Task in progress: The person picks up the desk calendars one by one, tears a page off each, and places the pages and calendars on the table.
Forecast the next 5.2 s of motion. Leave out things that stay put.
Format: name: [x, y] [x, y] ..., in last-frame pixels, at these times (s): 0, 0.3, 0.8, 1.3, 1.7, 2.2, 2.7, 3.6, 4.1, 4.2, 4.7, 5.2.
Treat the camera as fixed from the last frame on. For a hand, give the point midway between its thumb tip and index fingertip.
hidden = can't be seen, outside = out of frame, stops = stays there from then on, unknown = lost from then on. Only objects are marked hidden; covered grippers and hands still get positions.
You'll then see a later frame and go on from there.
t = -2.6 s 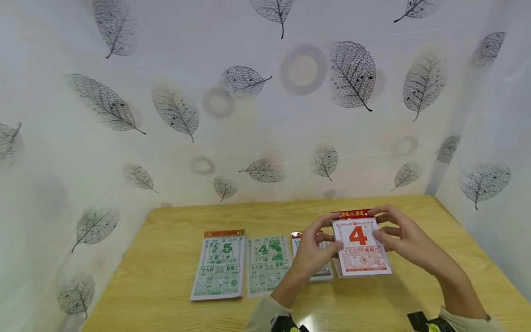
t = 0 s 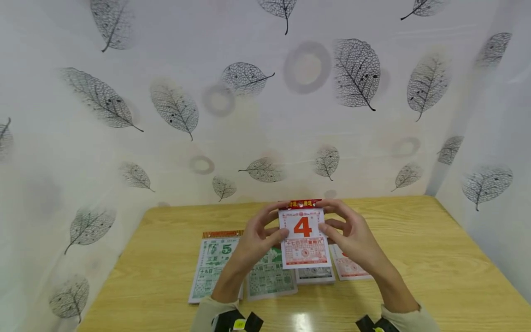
small red tear-off calendar: [304, 234] [302, 233] [292, 226] [291, 225] [291, 225] [294, 228] [297, 231] [301, 238] [304, 239] [305, 241] [311, 247] [315, 248]
calendar page with red number 4: [304, 238] [302, 236] [293, 230] [291, 228] [291, 227] [294, 227] [297, 230] [306, 221] [310, 218] [311, 218] [316, 219] [322, 218]
left hand: [287, 217] [285, 215] [276, 211] [273, 210] [274, 210] [276, 211] [278, 211] [283, 213] [288, 219] [290, 220] [296, 223] [299, 225]
right hand: [318, 216] [316, 217] [305, 234] [292, 249] [295, 253] [297, 246] [296, 250] [316, 225] [310, 230] [311, 229] [321, 220] [326, 215]

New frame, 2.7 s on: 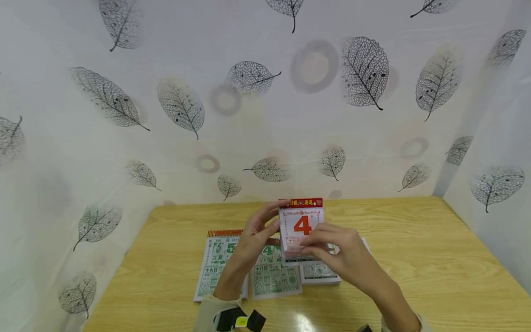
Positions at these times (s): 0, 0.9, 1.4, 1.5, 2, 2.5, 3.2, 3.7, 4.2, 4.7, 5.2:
small red tear-off calendar: [303, 231] [307, 238] [310, 240] [311, 241] [317, 247] [321, 248] [322, 249] [323, 251] stops
calendar page with red number 4: [303, 231] [312, 221] [316, 218] [317, 218] [323, 219] [328, 218] [332, 218] [335, 218] [337, 218] stops
left hand: [284, 211] [289, 213] [294, 219] [296, 220] [302, 223] [305, 225] [308, 226] [309, 227] stops
right hand: [302, 250] [322, 225] [316, 230] [317, 229] [327, 220] [333, 215] [336, 214] [340, 213] [342, 211] stops

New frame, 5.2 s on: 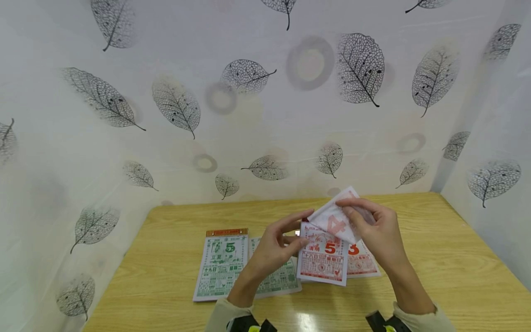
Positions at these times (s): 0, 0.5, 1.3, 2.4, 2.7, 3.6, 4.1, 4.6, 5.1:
calendar page with red number 4: [339, 217] [344, 215] [350, 213] [356, 211] [357, 210] [370, 207] [380, 203] [381, 203] [379, 215]
right hand: [343, 206] [348, 204] [352, 202] [360, 200] [363, 198] [373, 195] [384, 192] [387, 194] [391, 206]

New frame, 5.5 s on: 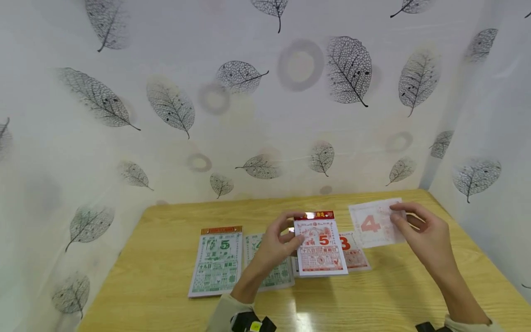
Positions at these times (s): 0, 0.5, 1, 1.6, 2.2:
small red tear-off calendar: [319, 244] [340, 258] [365, 255] [381, 249] [385, 252]
calendar page with red number 4: [378, 222] [397, 233] [411, 229] [414, 234] [413, 245]
left hand: [304, 226] [326, 240] [352, 241] [367, 237] [371, 245]
right hand: [393, 214] [414, 223] [425, 223] [421, 233] [421, 260]

